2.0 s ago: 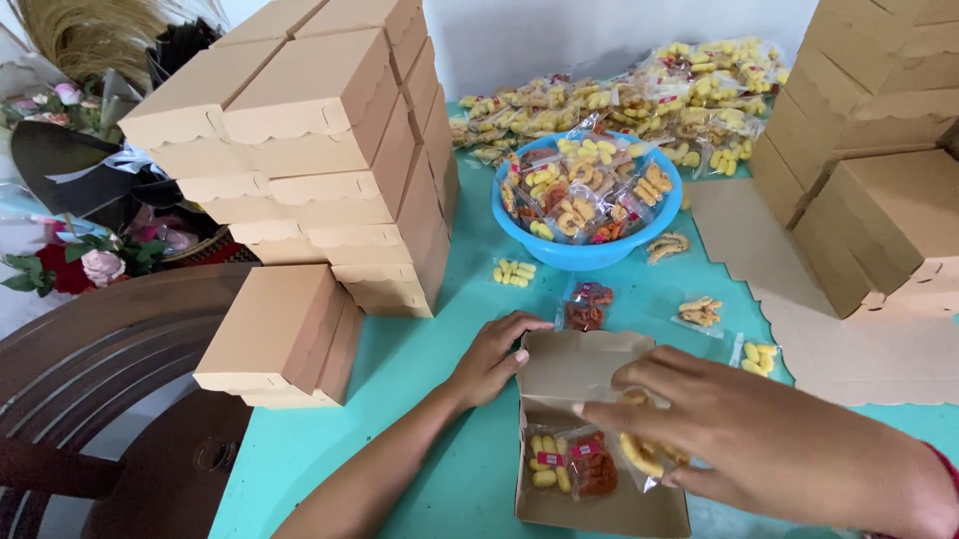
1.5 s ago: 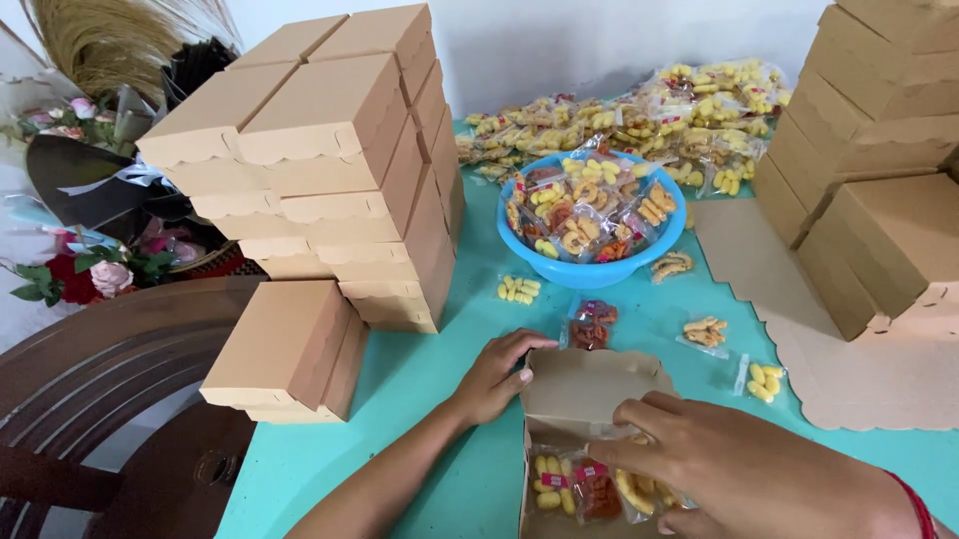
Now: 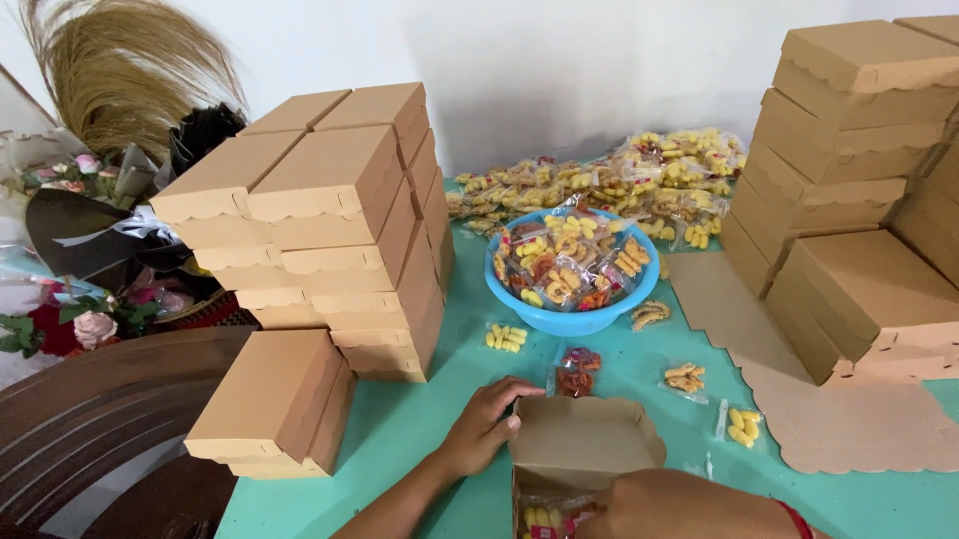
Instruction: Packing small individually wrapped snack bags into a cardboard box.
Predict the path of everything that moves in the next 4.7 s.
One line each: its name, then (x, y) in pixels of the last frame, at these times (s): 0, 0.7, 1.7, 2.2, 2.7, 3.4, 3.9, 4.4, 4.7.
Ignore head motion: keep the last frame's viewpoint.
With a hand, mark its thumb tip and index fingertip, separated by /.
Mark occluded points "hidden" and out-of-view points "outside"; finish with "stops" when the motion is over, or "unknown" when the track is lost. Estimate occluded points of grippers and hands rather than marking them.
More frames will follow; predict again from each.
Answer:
brown cardboard box: (584, 472) (587, 473) (588, 480) (588, 482) (589, 481) (590, 485) (592, 499) (601, 501) (600, 491)
left hand: (521, 413)/(545, 394) (522, 412)/(544, 394) (519, 415)/(545, 394) (520, 415)/(544, 395) (521, 415)/(544, 395) (519, 414)/(544, 394) (510, 406)/(529, 375) (497, 403)/(524, 374) (502, 423)/(515, 368)
right hand: outside (618, 525)/(620, 529) (599, 521)/(592, 529) (595, 530)/outside (588, 527)/(588, 531) (597, 535)/(589, 526) (661, 396)/(649, 389) (669, 403)/(649, 384) (675, 400)/(657, 379)

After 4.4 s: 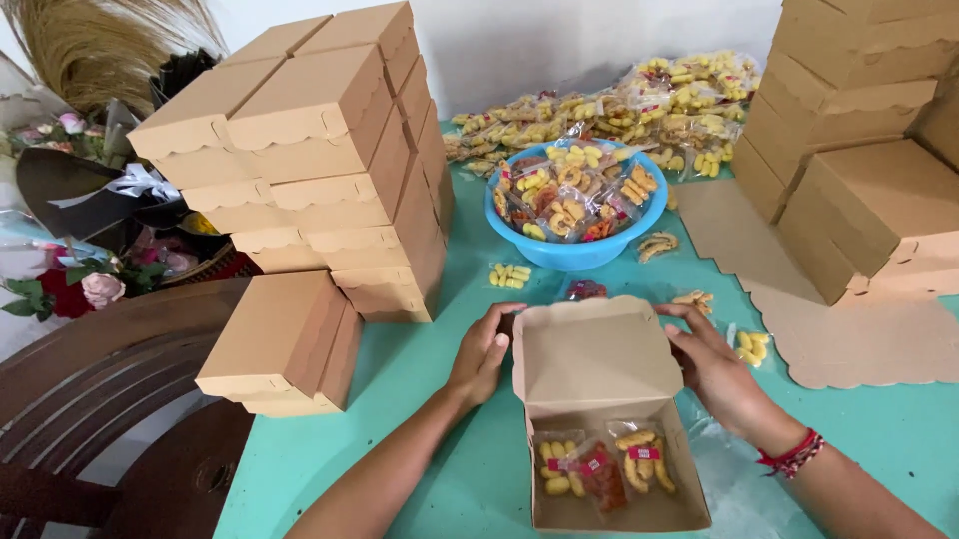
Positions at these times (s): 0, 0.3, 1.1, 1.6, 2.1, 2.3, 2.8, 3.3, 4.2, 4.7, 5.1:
brown cardboard box: (605, 419) (605, 410) (594, 367) (589, 361) (589, 365) (588, 369) (587, 390) stops
left hand: (499, 329)/(527, 303) (505, 348)/(517, 297) (541, 365)/(533, 320) (534, 352)/(529, 317) (495, 332)/(529, 316) (486, 321)/(528, 316) (495, 321)/(533, 315) (514, 336)/(536, 321) (533, 358)/(540, 326) stops
right hand: (674, 324)/(654, 309) (680, 323)/(662, 303) (685, 318)/(675, 284) (676, 327)/(671, 281) (685, 330)/(663, 299) (713, 315)/(668, 317) (692, 322)/(647, 345) (681, 334)/(647, 373) (633, 386)/(621, 335) (634, 384)/(618, 339) (633, 384)/(617, 342)

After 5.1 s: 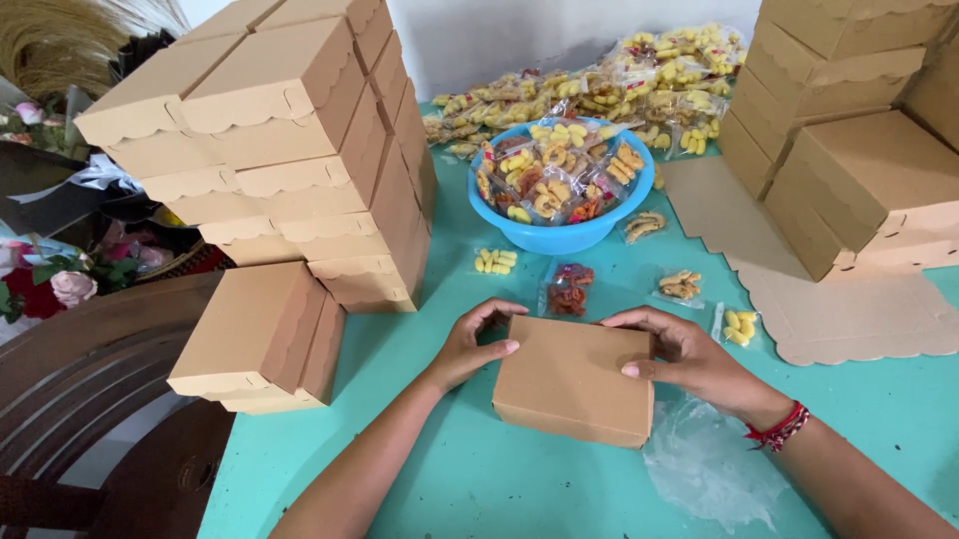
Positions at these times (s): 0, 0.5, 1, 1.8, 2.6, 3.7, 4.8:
brown cardboard box: (575, 377) (575, 378) (576, 379) (575, 378) (576, 379) (583, 386) (260, 327)
left hand: (520, 347)/(526, 312) (521, 347)/(525, 311) (521, 348)/(524, 312) (520, 348)/(523, 311) (520, 349)/(522, 309) (525, 459)/(525, 338) (297, 416)/(102, 374)
right hand: (623, 370)/(606, 328) (620, 368)/(604, 331) (621, 370)/(602, 333) (622, 370)/(603, 340) (621, 369)/(604, 341) (631, 362)/(609, 355) (649, 338)/(616, 316)

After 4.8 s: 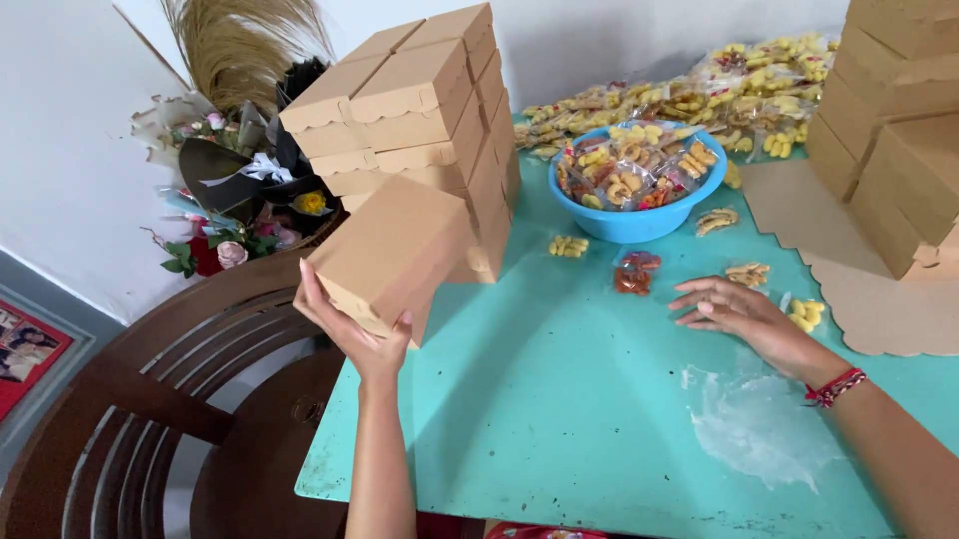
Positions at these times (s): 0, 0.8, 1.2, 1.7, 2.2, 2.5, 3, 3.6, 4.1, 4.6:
brown cardboard box: (390, 252) (346, 257) (348, 250) stops
brown cardboard box: (922, 177) (922, 177) (922, 177) (922, 177) (922, 177) (922, 177) (937, 173) (947, 172) (955, 175) (929, 168)
left hand: (410, 310)/(300, 265) (376, 300)/(282, 277) (384, 280)/(288, 281) (389, 278)/(274, 303) (573, 382)/(585, 330) (637, 345)/(660, 302) (630, 323)/(632, 274) stops
right hand: (699, 306)/(672, 290) (693, 313)/(671, 298) (690, 317)/(669, 300) (690, 317)/(669, 302) (785, 259)/(784, 243) (912, 231)/outside (910, 239)/outside (916, 240)/outside (933, 234)/outside (917, 233)/outside

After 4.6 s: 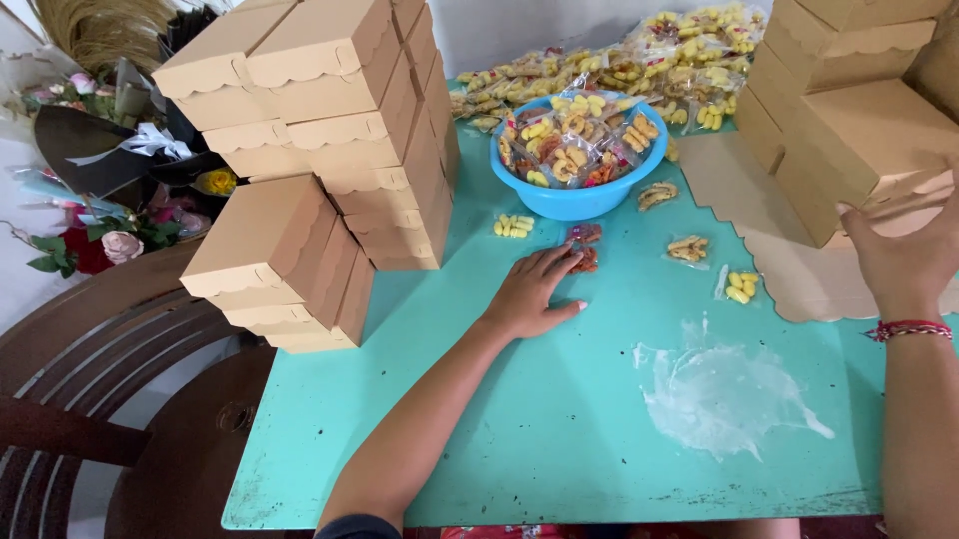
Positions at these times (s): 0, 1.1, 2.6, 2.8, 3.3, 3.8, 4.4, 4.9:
brown cardboard box: (869, 141) (633, 251) (620, 306) (622, 312) (621, 318) (623, 317) (620, 314) (617, 307)
left hand: (583, 304)/(581, 253) (570, 315)/(548, 221) (571, 325)/(572, 249) (573, 332)/(574, 249) (544, 319)/(569, 247) (549, 290)/(571, 263) (536, 288)/(570, 266) (528, 275)/(540, 293)
right hand: (845, 203)/(952, 167) (673, 302)/(702, 226) (689, 313)/(660, 254) (698, 305)/(660, 259) (701, 291)/(664, 261) (705, 279)/(668, 254) (702, 276)/(668, 258) (690, 274)/(695, 287)

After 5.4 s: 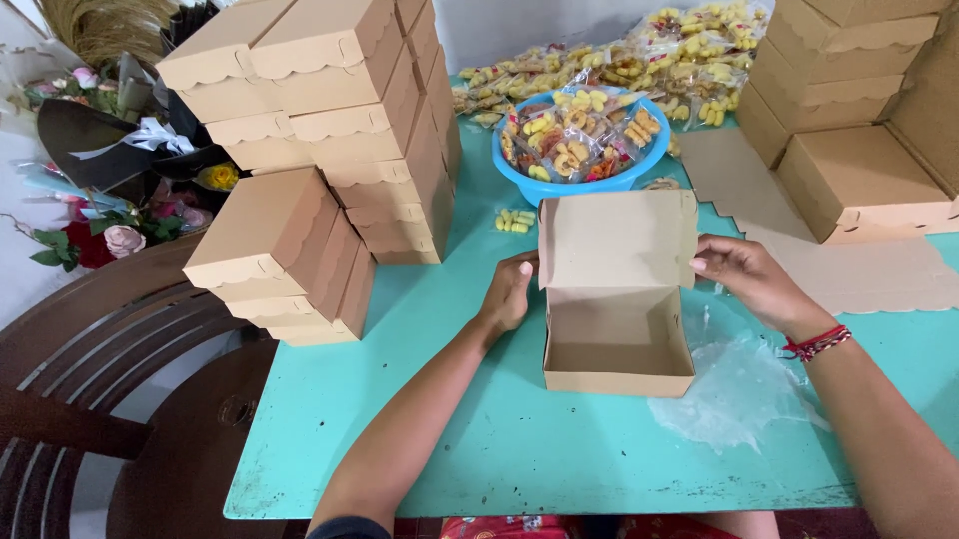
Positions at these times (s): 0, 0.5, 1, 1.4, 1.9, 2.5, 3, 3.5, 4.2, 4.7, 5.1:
bag of red snacks: hidden hidden hidden hidden hidden hidden hidden (529, 251) (514, 246) (489, 240) (500, 242)
left hand: (528, 261)/(567, 267) (551, 267)/(556, 252) (567, 292)/(563, 252) (571, 294)/(569, 250) (568, 288)/(557, 239) (566, 287)/(545, 252) (557, 290)/(555, 256) (542, 262)/(531, 227) (541, 259)/(508, 221) (471, 233)/(513, 231) (470, 232)/(513, 226)

